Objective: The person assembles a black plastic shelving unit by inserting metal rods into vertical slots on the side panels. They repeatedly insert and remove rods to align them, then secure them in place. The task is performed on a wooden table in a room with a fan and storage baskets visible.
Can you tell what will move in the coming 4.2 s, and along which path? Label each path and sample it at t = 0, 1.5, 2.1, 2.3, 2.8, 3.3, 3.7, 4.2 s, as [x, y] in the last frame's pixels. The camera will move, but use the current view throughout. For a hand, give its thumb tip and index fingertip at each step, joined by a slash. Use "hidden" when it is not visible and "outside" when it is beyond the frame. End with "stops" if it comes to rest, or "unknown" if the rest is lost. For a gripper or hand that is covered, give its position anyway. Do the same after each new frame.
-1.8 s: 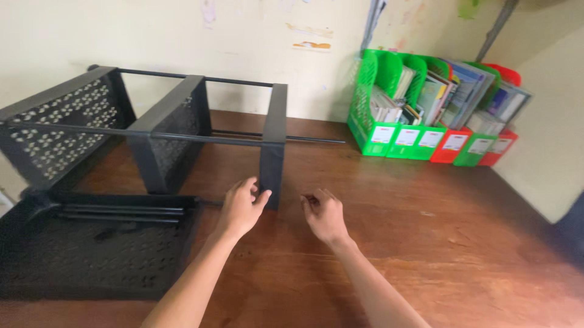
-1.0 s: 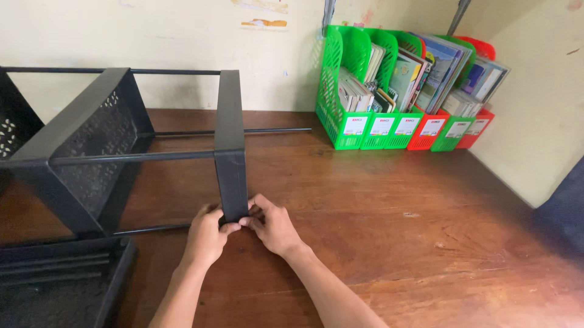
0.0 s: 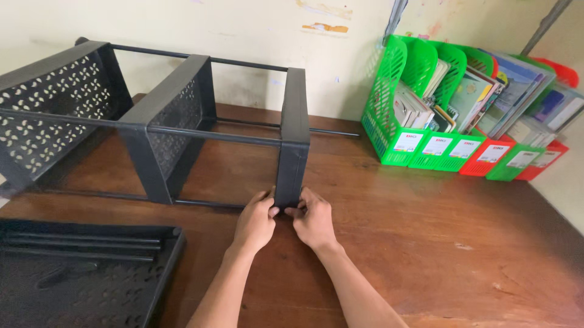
black plastic shelving unit: [172, 126] [185, 90] [204, 85] [201, 88] [168, 99] [182, 100] [181, 96] [190, 89]
black metal rod: [333, 132] [377, 72] [389, 66] [388, 56] [377, 27] [386, 32] [384, 36] [410, 26]
left hand: [272, 206]/[275, 201] [270, 166]/[238, 163] [257, 180]/[272, 180] [267, 183]/[278, 185] [264, 191]/[272, 203] [240, 183]/[228, 176] [207, 169]/[157, 159] [218, 166]/[191, 149]
right hand: [289, 210]/[295, 200] [311, 202]/[301, 189] [321, 196]/[323, 187] [325, 200]/[319, 186] [304, 200]/[305, 186] [317, 193]/[320, 195] [317, 172]/[328, 150] [325, 173]/[333, 171]

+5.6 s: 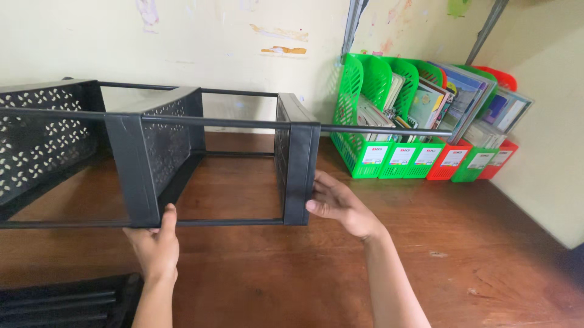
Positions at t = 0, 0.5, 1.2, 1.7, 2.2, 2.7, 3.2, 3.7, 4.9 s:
black plastic shelving unit: [157, 150] [153, 156] [152, 154] [145, 154] [96, 178] [65, 189] [62, 185] [65, 194] [67, 193]
black metal rod: [385, 130] [365, 149] [363, 156] [363, 156] [347, 194] [344, 192] [347, 187] [337, 195] [335, 199]
left hand: [170, 206]/[139, 206] [174, 225]/[121, 228] [202, 191]/[193, 184] [288, 168]/[295, 141] [250, 197]/[268, 168] [253, 201]/[258, 168] [258, 203]/[257, 175] [251, 206]/[254, 175] [257, 227]/[243, 179]
right hand: [315, 209]/[307, 180] [291, 195]/[290, 192] [303, 176]/[314, 179] [312, 176]/[322, 146] [298, 204]/[289, 182] [269, 196]/[272, 183] [271, 183]/[283, 188] [263, 200]/[270, 184] [297, 205]/[315, 199]

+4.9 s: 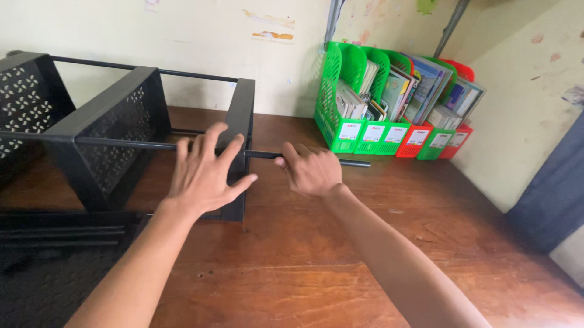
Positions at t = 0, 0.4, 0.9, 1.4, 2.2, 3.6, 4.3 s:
black plastic shelving unit: [111, 137] [109, 140] [114, 140] [110, 138] [94, 135] [97, 134] [103, 137]
left hand: [248, 175]/[239, 139] [250, 170]/[240, 136] [252, 171]/[241, 138] [248, 168]/[238, 135] [242, 167]/[233, 136] [244, 166]/[233, 135] [239, 164]/[234, 135]
right hand: [279, 161]/[293, 159] [276, 149]/[287, 154] [276, 153]/[288, 157] [281, 153]/[296, 151] [299, 147]/[325, 166] [302, 159]/[317, 160] [247, 159]/[255, 153]

